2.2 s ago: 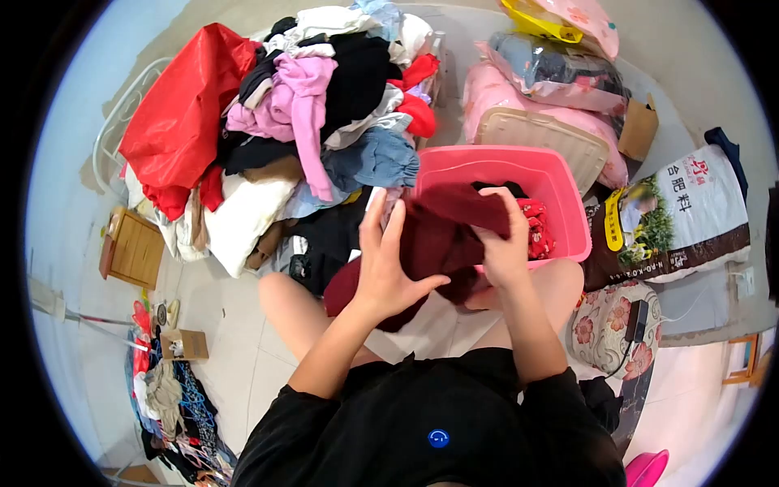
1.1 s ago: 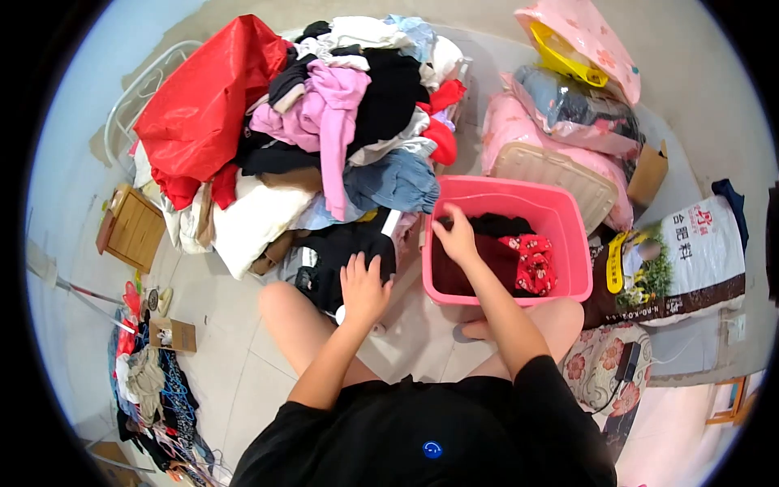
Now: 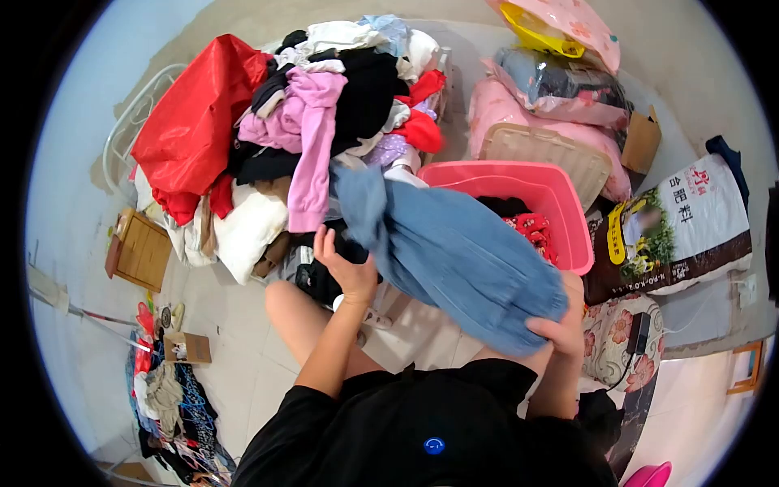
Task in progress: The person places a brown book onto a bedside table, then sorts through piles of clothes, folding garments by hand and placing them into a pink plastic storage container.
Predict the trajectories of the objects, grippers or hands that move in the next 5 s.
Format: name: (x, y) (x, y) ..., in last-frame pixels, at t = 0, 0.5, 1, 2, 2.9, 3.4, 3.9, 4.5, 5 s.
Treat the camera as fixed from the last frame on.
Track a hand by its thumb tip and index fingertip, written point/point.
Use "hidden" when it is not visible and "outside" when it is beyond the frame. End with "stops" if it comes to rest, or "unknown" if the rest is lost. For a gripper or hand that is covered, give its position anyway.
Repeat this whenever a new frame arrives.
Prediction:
blue jeans: (463, 258) (569, 302) (585, 199) (459, 249) stops
small black garment: (323, 270) (323, 270) (323, 270) (336, 256) (468, 178) (514, 219) stops
pink top: (298, 122) (298, 122) (298, 122) (298, 122) (298, 122) (298, 122) (293, 117) (318, 187) (306, 244)
left hand: (369, 239)/(333, 227) (517, 326)/(541, 272) (520, 170)/(526, 167) (291, 290)/(277, 280) (379, 258)/(362, 227) (371, 260)/(358, 238) (304, 246)/(291, 232) (320, 222)/(295, 206) (273, 275)/(276, 277)
right hand: (533, 326)/(536, 277) (596, 319)/(596, 276) (631, 227)/(639, 217) (334, 264)/(344, 231) (474, 191)/(485, 167) (475, 240)/(482, 227) (301, 137)/(303, 109) (346, 254)/(337, 234) (325, 311)/(308, 296)

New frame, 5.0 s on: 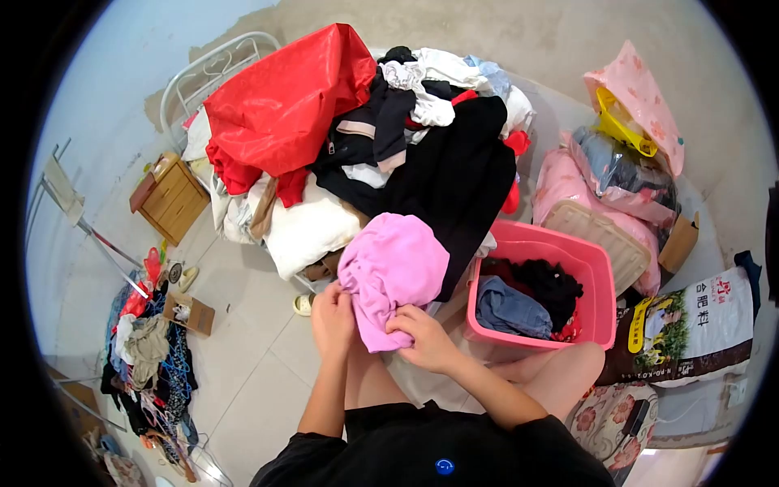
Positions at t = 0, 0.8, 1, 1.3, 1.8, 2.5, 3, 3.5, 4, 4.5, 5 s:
pink top: (392, 270) (435, 297) (474, 304) (563, 296) (583, 295) (562, 287) stops
dark leggings with beige waistband: (389, 131) (389, 131) (389, 131) (389, 131) (389, 131) (385, 120) (416, 235) (345, 234) (362, 231) stops
large black garment: (453, 180) (453, 180) (453, 180) (453, 180) (453, 180) (453, 180) (453, 180) (441, 216) (476, 208) (582, 264) (515, 273)
white garment with black patch: (417, 93) (417, 93) (417, 93) (417, 93) (417, 93) (417, 93) (417, 93) (417, 93) (417, 93) (417, 93) (419, 156)
left hand: (346, 290)/(347, 292) (368, 258)/(369, 271) (491, 294)/(488, 303) (557, 302)/(559, 298) (507, 289)/(507, 271) (361, 269)/(356, 258) (412, 252)/(403, 231) (336, 248)/(307, 229) (436, 226)/(442, 191) (423, 195)/(418, 156) (420, 185)/(415, 174)
right hand: (402, 343)/(392, 326) (525, 289)/(534, 266) (474, 347)/(503, 299) (576, 311)/(597, 295) (549, 293)/(559, 276) (392, 160)/(395, 145) (457, 316)/(445, 303) (453, 206)/(483, 207) (527, 200)/(523, 201) (590, 235)/(588, 242) (501, 294)/(500, 292)

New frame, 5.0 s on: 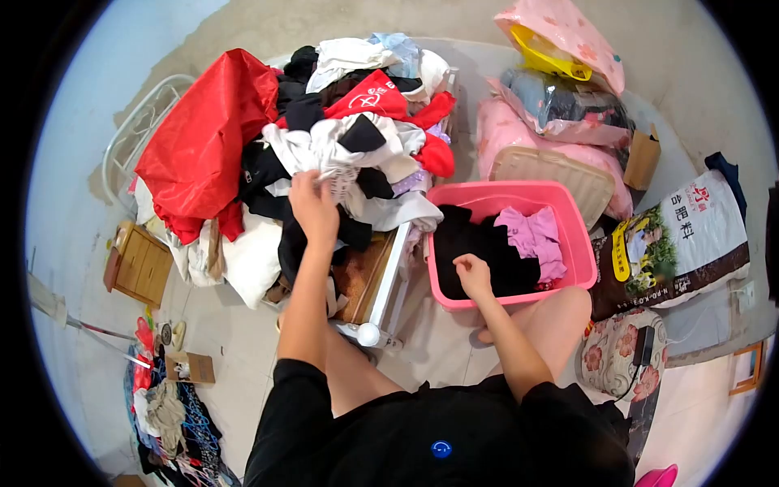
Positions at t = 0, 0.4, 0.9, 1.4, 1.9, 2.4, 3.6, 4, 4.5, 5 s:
dark leggings with beige waistband: (296, 243) (296, 243) (334, 230) (262, 301) (356, 290) (369, 297) stops
white garment with black patch: (331, 152) (453, 231) (479, 261) (478, 264) (466, 263) stops
cream garment: (402, 146) (402, 146) (402, 146) (402, 146) (402, 146) (352, 159) (579, 273) (497, 227) (482, 240) (472, 239)
black sweater with yellow logo: (263, 177) (263, 177) (263, 177) (263, 177) (263, 177) (263, 177) (263, 177) (263, 177) (263, 177) (290, 180)
left hand: (329, 184)/(321, 176) (442, 261)/(441, 236) (351, 271)/(331, 242) (221, 329)/(187, 322) (345, 239)/(326, 214) (349, 237)/(342, 209) (530, 290)/(533, 269) (469, 225)/(451, 199) (339, 252)/(329, 230) (326, 219)/(321, 216)
right hand: (457, 263)/(455, 261) (477, 238)/(489, 218) (442, 270)/(445, 241) (439, 262)/(445, 248) (389, 182)/(387, 170) (366, 199)/(369, 172) (616, 273)/(605, 248) (510, 238)/(533, 215) (469, 282)/(472, 279) (412, 228)/(410, 222)

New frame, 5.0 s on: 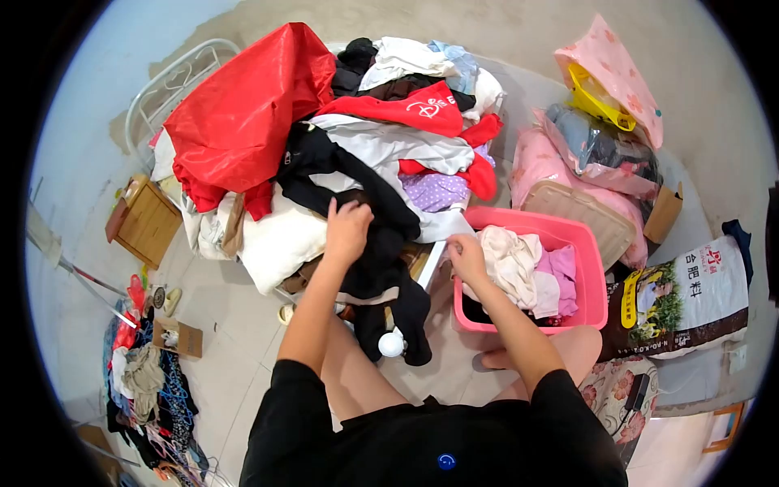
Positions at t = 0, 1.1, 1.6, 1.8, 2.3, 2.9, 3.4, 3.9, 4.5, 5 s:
red sweatshirt with white lettering: (420, 110) (412, 112) (407, 184) (481, 211) (561, 205) (586, 292) (571, 277) (555, 283) stops
rust-brown garment: hidden hidden (409, 145) (409, 145) (409, 145) (409, 145) (409, 145) (409, 145) (369, 157) (411, 150)
black sweater with yellow logo: (335, 170) (319, 189) (310, 209) (308, 215) (300, 267) (300, 267) (308, 286) (331, 269) (351, 258) (350, 257)
light grey garment: (389, 149) (389, 149) (353, 204) (354, 231) (387, 237) stops
left hand: (370, 219)/(366, 216) (361, 218)/(352, 194) (366, 225)/(352, 212) (376, 248)/(365, 229) (415, 256)/(414, 228) (467, 272)/(470, 241) (394, 296)/(380, 266) (290, 286)/(287, 272) (393, 259)/(391, 233) (393, 262)/(392, 239)
right hand: (451, 245)/(450, 239) (380, 136)/(386, 114) (442, 235)/(441, 228) (551, 228)/(528, 217) (653, 206)/(643, 193) (648, 279)/(645, 277) (512, 288)/(518, 274) (426, 231)/(451, 197) (388, 172)/(393, 150) (445, 148)/(449, 143)

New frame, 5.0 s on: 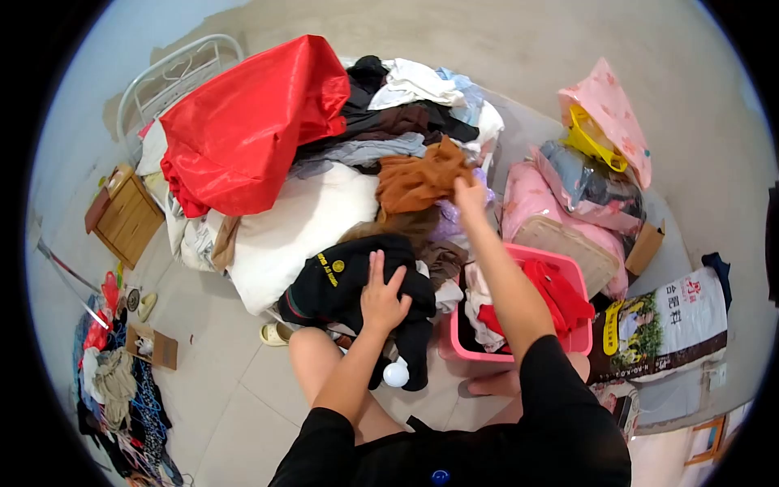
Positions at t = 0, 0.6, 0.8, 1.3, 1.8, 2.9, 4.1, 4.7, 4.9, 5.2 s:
rust-brown garment: (424, 179) (614, 298) (644, 302) (597, 284) (533, 301) (545, 291) stops
black sweater with yellow logo: (351, 282) (362, 282) (371, 284) (412, 298) (398, 297) (520, 327) (495, 296) (498, 298) (488, 302) (487, 314)
left hand: (402, 292)/(404, 269) (407, 295)/(413, 269) (412, 295)/(414, 267) (493, 316)/(497, 284) (366, 312)/(350, 271) (457, 282)/(456, 277) (471, 348)/(462, 329) (486, 337)/(479, 317) (483, 313)/(481, 285) (423, 283)/(413, 255)
right hand: (458, 181)/(461, 176) (654, 321)/(651, 303) (682, 338)/(682, 316) (629, 285)/(626, 266) (480, 327)/(484, 309) (567, 286)/(566, 256) (477, 335)/(484, 317) (475, 336)/(479, 322) (469, 339)/(472, 328) (483, 279)/(484, 279)

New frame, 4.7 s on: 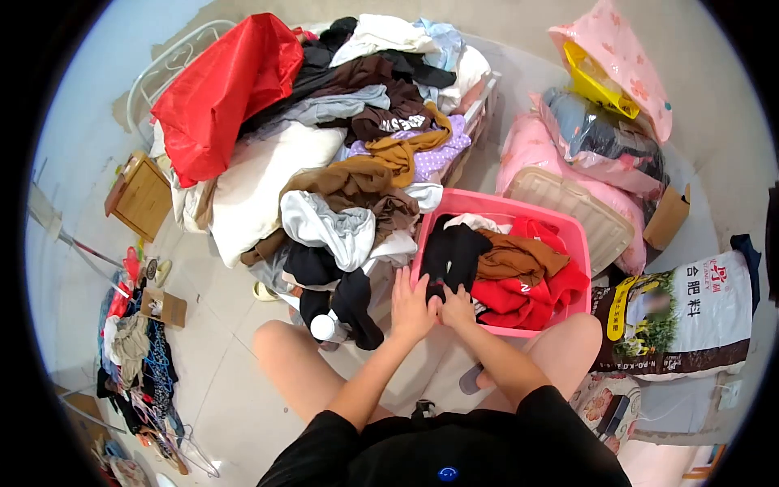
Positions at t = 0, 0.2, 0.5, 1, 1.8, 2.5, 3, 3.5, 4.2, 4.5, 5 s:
black sweater with yellow logo: (453, 256) (451, 261) (425, 272) (425, 272) (425, 272) (425, 272) hidden hidden hidden hidden hidden
dark brown top with white lettering: (392, 118) (392, 118) (392, 118) (382, 125) (532, 233) (453, 241) (453, 241) (454, 253) (444, 251) (389, 248) hidden
charcoal black garment: (310, 75) (310, 75) (310, 75) (310, 75) (310, 75) (310, 75) (310, 75) (310, 75) (310, 75) (310, 75) (304, 99)
left hand: (432, 299)/(424, 275) (406, 268)/(399, 234) (350, 233)/(335, 202) (360, 210)/(349, 172) (358, 221)/(342, 193) (358, 245)/(352, 215) (353, 239)/(354, 219) (358, 239)/(359, 219) (355, 215)/(355, 198) (286, 174)/(275, 158) (280, 173)/(261, 153)
right hand: (436, 299)/(446, 283) (437, 301)/(446, 290) (447, 233)/(450, 234) (386, 133)/(409, 117) (587, 192)/(600, 173) (446, 304)/(471, 276) (461, 279)/(467, 268) (437, 246)/(464, 221) (454, 234)/(461, 228) (334, 111)/(331, 101) (311, 116)/(320, 108)

